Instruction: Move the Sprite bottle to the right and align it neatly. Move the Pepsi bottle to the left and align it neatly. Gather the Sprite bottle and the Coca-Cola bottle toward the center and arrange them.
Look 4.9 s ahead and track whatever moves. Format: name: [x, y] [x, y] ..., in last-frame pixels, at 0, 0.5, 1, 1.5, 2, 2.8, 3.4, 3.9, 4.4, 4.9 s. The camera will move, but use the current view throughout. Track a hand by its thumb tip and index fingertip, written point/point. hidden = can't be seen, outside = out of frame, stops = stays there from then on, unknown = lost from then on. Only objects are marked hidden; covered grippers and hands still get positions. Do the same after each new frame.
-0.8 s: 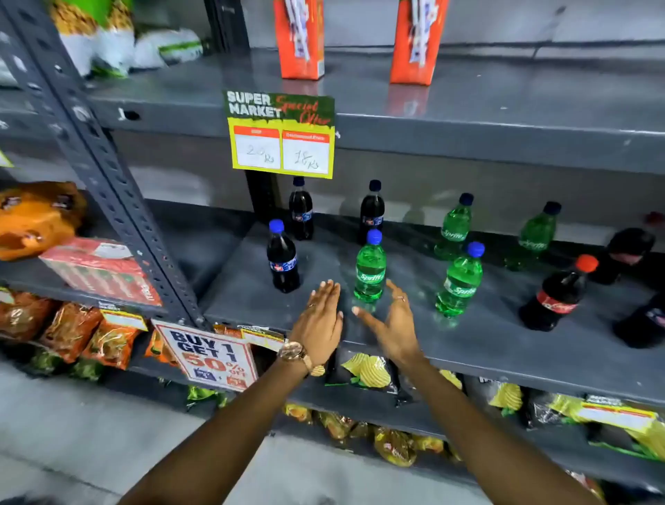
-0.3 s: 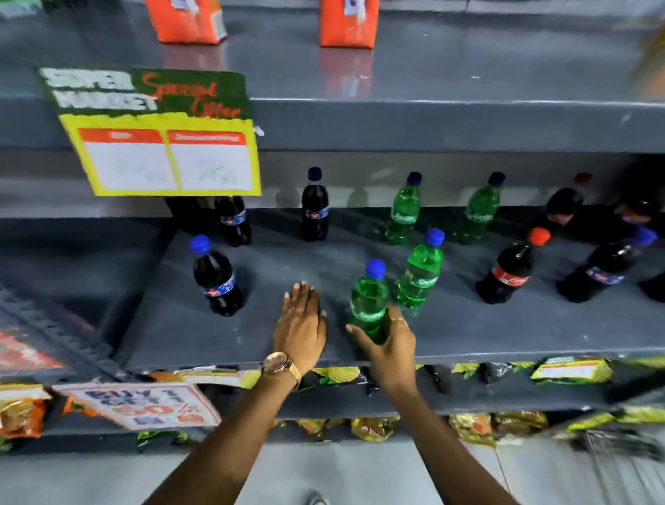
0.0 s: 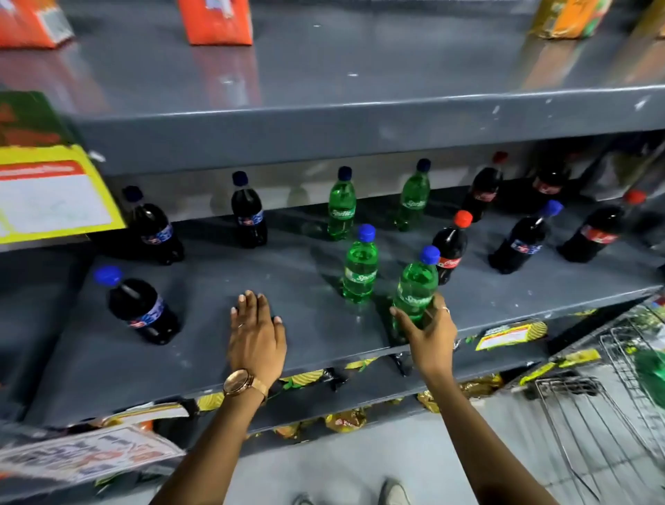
green Sprite bottle: [416, 288] [406, 257] [406, 257] [406, 257] [406, 257] [406, 257] [406, 257] [406, 257] [430, 254] [455, 252]
blue-capped Pepsi bottle: [523, 242] [523, 242] [525, 238] [426, 299] [281, 281] [262, 281] [254, 284] stops
red-capped Coca-Cola bottle: [449, 250] [449, 250] [449, 250] [449, 250] [449, 250] [449, 250] [449, 250] [443, 257] [518, 248] [532, 240]
left hand: [274, 318]/[257, 297] [280, 316]/[259, 297] [277, 314]/[259, 294] [262, 324]/[246, 300] [246, 325]/[234, 302] [242, 326]/[230, 300] [235, 328]/[219, 306] [431, 309]/[390, 280] [445, 276]/[411, 274] [473, 270]/[441, 271]
right hand: [391, 311]/[411, 296] [407, 301]/[419, 283] [500, 257]/[513, 252] [407, 330]/[421, 320] [265, 316]/[282, 291] [240, 319]/[268, 289] [254, 327]/[281, 283] [419, 289]/[446, 263] [497, 275]/[509, 257] [515, 266]/[524, 247]

